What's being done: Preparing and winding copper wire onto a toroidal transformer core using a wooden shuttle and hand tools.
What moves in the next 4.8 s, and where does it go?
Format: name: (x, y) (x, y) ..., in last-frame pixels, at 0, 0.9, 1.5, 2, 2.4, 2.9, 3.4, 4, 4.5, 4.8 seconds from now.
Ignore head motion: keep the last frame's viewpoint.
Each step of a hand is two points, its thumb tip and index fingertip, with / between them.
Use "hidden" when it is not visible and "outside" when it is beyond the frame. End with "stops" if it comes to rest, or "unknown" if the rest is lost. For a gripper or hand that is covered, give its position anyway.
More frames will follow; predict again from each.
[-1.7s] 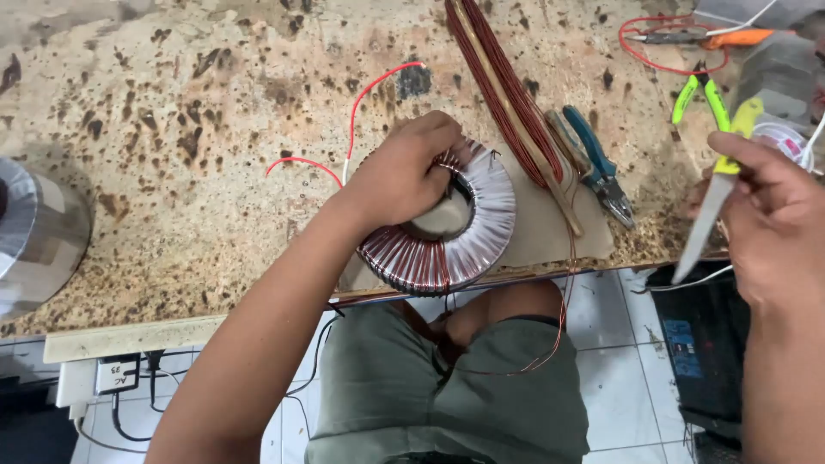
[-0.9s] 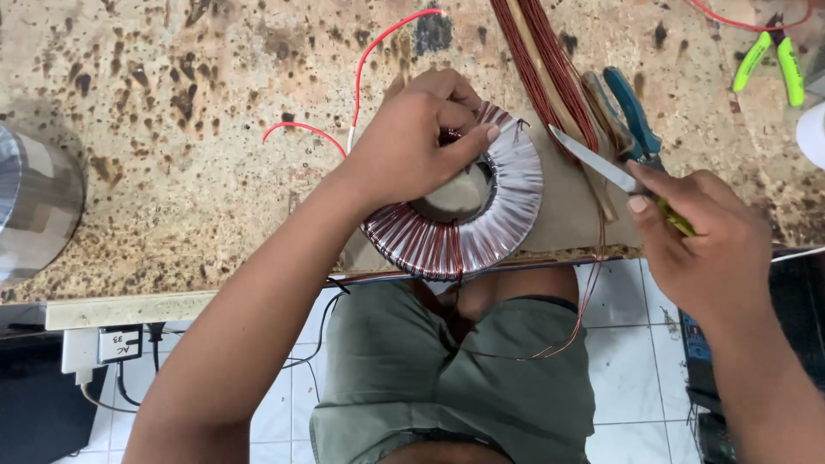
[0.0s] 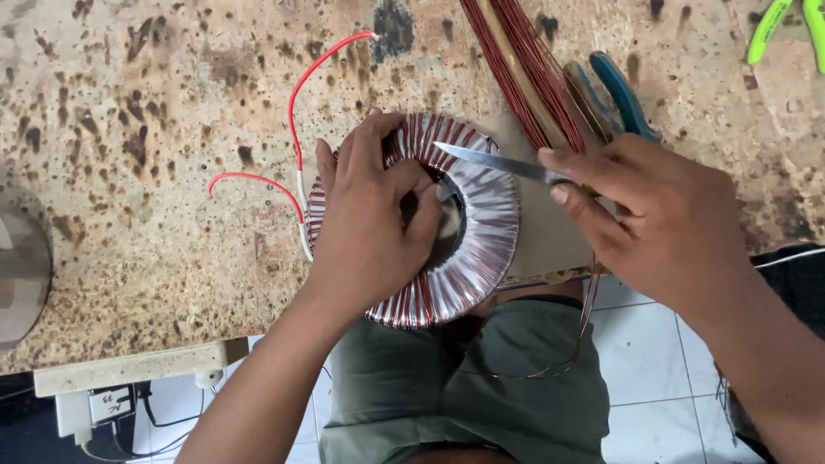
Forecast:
yellow-handled knife: (548, 175) (511, 152) (502, 156) (524, 166) (580, 136) (741, 136) (760, 156) stops
wooden shuttle wound with copper wire: (526, 75) (526, 75) (526, 75) (526, 75) (526, 75) (526, 75) (526, 75) (538, 76) (455, 196) outside
left hand: (434, 197)/(421, 205) (441, 195)/(419, 202) (435, 194)/(427, 196) (436, 188)/(426, 196) (362, 162)/(378, 185) (190, 235)/(191, 247) (208, 236)/(178, 219) (204, 241)/(183, 232) outside/(185, 388) outside
right hand: (561, 195)/(546, 159) (549, 171)/(526, 157) (555, 180)/(525, 175) (515, 218)/(525, 217) (617, 177)/(590, 92) (734, 153)/(754, 119) (620, 165)/(649, 115) (587, 205)/(593, 156) outside/(662, 454) outside/(515, 438)

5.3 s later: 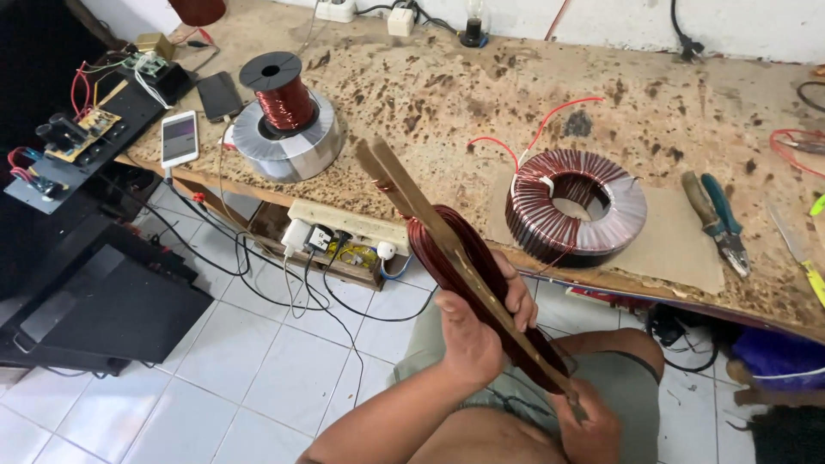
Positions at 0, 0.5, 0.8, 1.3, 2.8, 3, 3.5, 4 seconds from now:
wooden shuttle wound with copper wire: (477, 286) (395, 269) (432, 309) (394, 279) (481, 354) (478, 352) (482, 365) (488, 366)
left hand: (438, 305)/(509, 276) (346, 289)/(413, 242) (409, 344)/(462, 284) (327, 280)/(378, 245) (402, 304)/(428, 286) (391, 283)/(413, 279) (406, 320)/(416, 294) (403, 321)/(399, 304)
right hand: (557, 392)/(560, 387) (594, 415)/(595, 393) (583, 397)/(669, 367) (606, 398)/(653, 366) (532, 405)/(538, 378) (540, 395)/(549, 373) (520, 429)/(501, 409) (519, 424)/(521, 427)

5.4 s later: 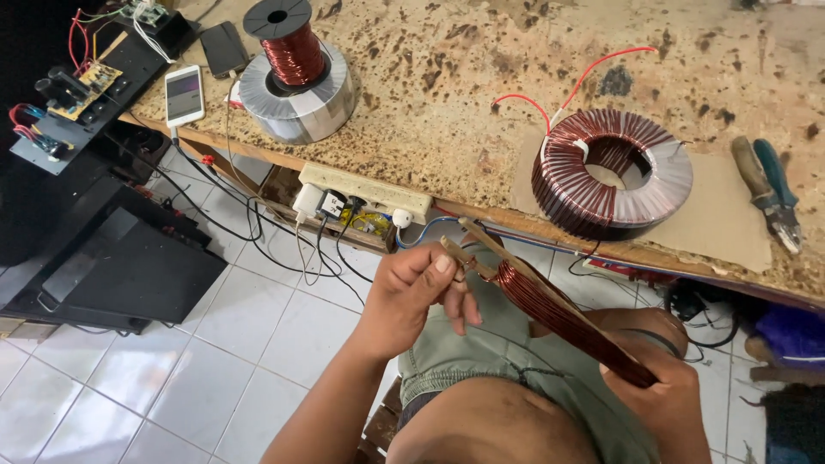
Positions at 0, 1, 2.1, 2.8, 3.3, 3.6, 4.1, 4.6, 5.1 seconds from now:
wooden shuttle wound with copper wire: (567, 320) (618, 345) (638, 366) (666, 405) (636, 368) (619, 325) (685, 269) (697, 233) (707, 205)
left hand: (452, 264)/(457, 291) (440, 282)/(447, 299) (452, 290)/(455, 321) (533, 399)/(571, 348) (545, 404)/(562, 372) (532, 389)/(560, 374) (662, 324)/(684, 318) (690, 260)/(711, 300) (636, 313)/(650, 313)
right hand: (607, 364)/(607, 337) (688, 372)/(700, 337) (699, 405)/(720, 368) (662, 420)/(659, 359) outside (734, 337)/(745, 302) (663, 358)/(626, 351) (661, 337)/(634, 325) outside

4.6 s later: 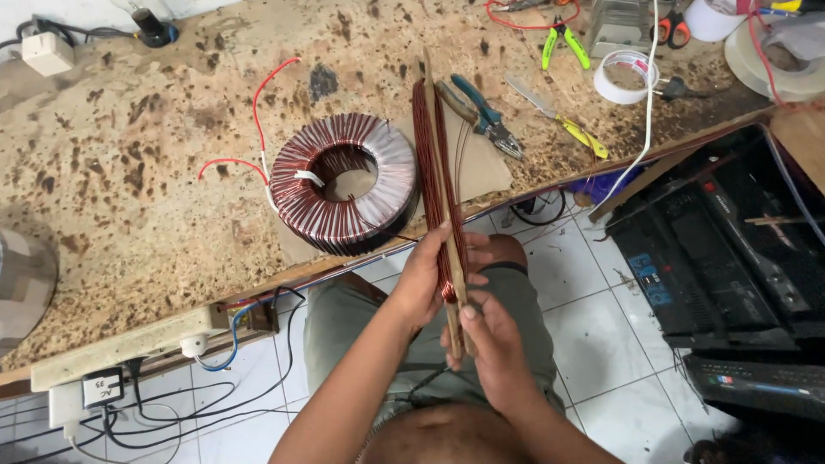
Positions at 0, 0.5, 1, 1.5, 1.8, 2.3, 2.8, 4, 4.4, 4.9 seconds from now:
yellow-handled knife: (559, 117) (559, 117) (596, 118) (573, 274) (495, 286) (487, 276) (490, 278) (490, 277) (486, 296) (464, 283)
wooden shuttle wound with copper wire: (440, 196) (432, 168) (431, 165) (427, 169) (429, 164) (429, 162) (430, 163) (430, 165) (426, 164) (427, 159)
left hand: (448, 224)/(487, 241) (438, 297)/(454, 283) (439, 306)/(434, 277) (436, 302)/(442, 310) (425, 299)/(447, 314) (420, 290)/(436, 325) (437, 304)/(438, 308) (428, 302)/(433, 281) (440, 297)/(445, 272) (464, 293)/(467, 287)
right hand: (465, 308)/(449, 302) (625, 143)/(610, 127) (612, 146)/(624, 141) (546, 280)/(543, 288) (455, 305)/(458, 298) (454, 303)/(454, 293) (456, 305)/(455, 294) (453, 303)/(450, 293) (445, 295)/(454, 281) (463, 285)/(465, 288)

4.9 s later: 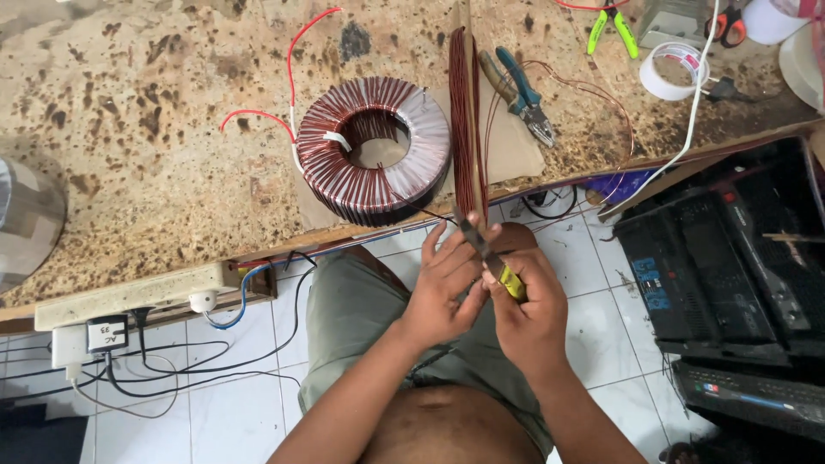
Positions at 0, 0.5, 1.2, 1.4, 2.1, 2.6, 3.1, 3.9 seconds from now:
yellow-handled knife: (498, 267) (561, 272) (523, 272) (544, 258) (489, 297) (524, 293) (605, 264) (487, 274)
wooden shuttle wound with copper wire: (469, 134) (464, 138) (462, 138) (463, 137) (460, 143) (458, 147) (464, 146) (459, 140)
left hand: (492, 277)/(494, 271) (493, 276)/(501, 277) (493, 275)/(495, 278) (491, 278)/(496, 278) (482, 284)/(484, 290) (474, 287)/(484, 297) (462, 280)/(479, 286) (471, 281)/(482, 288)
right hand: (491, 269)/(493, 273) (535, 282)/(515, 278) (503, 264)/(503, 266) (520, 260)/(503, 264) (491, 305)/(486, 272) (527, 311)/(522, 266) (610, 261)/(608, 227) (497, 282)/(488, 275)

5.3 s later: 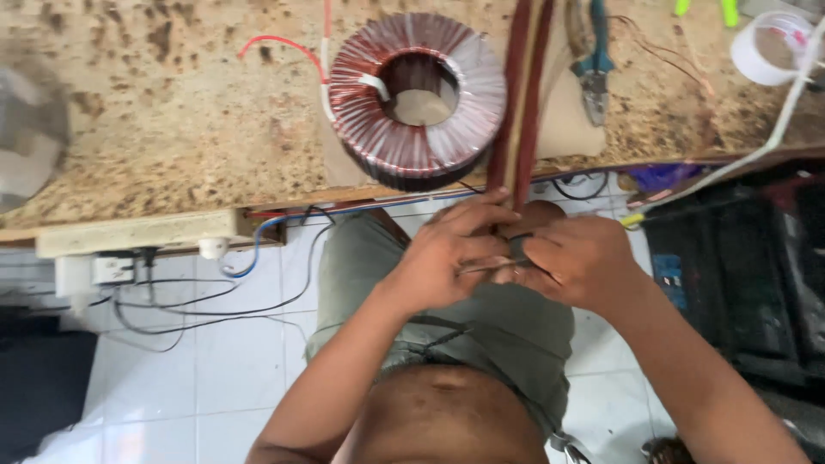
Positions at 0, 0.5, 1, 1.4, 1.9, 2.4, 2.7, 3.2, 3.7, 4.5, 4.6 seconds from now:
yellow-handled knife: (541, 253) (550, 340) (544, 246) (569, 260) (554, 281) (540, 300) (547, 301) (571, 291) (545, 265) (537, 250) (525, 250)
left hand: (511, 261)/(505, 261) (498, 263)/(503, 263) (500, 258)/(512, 262) (508, 260)/(512, 263) (514, 255)/(522, 255) (535, 255)/(537, 250) (542, 262)/(542, 259) (505, 267)/(509, 223) (511, 247)/(529, 242) (495, 252)/(512, 241) (497, 253)/(501, 241)
right hand: (508, 275)/(545, 262) (502, 363)/(553, 344) (502, 274)/(556, 256) (514, 294)/(574, 273) (593, 285)/(548, 269) (535, 297)/(557, 256) (546, 298)/(565, 260) (558, 290)/(568, 264) (542, 257)/(532, 253) (507, 252)/(511, 232) (509, 250)/(516, 237)

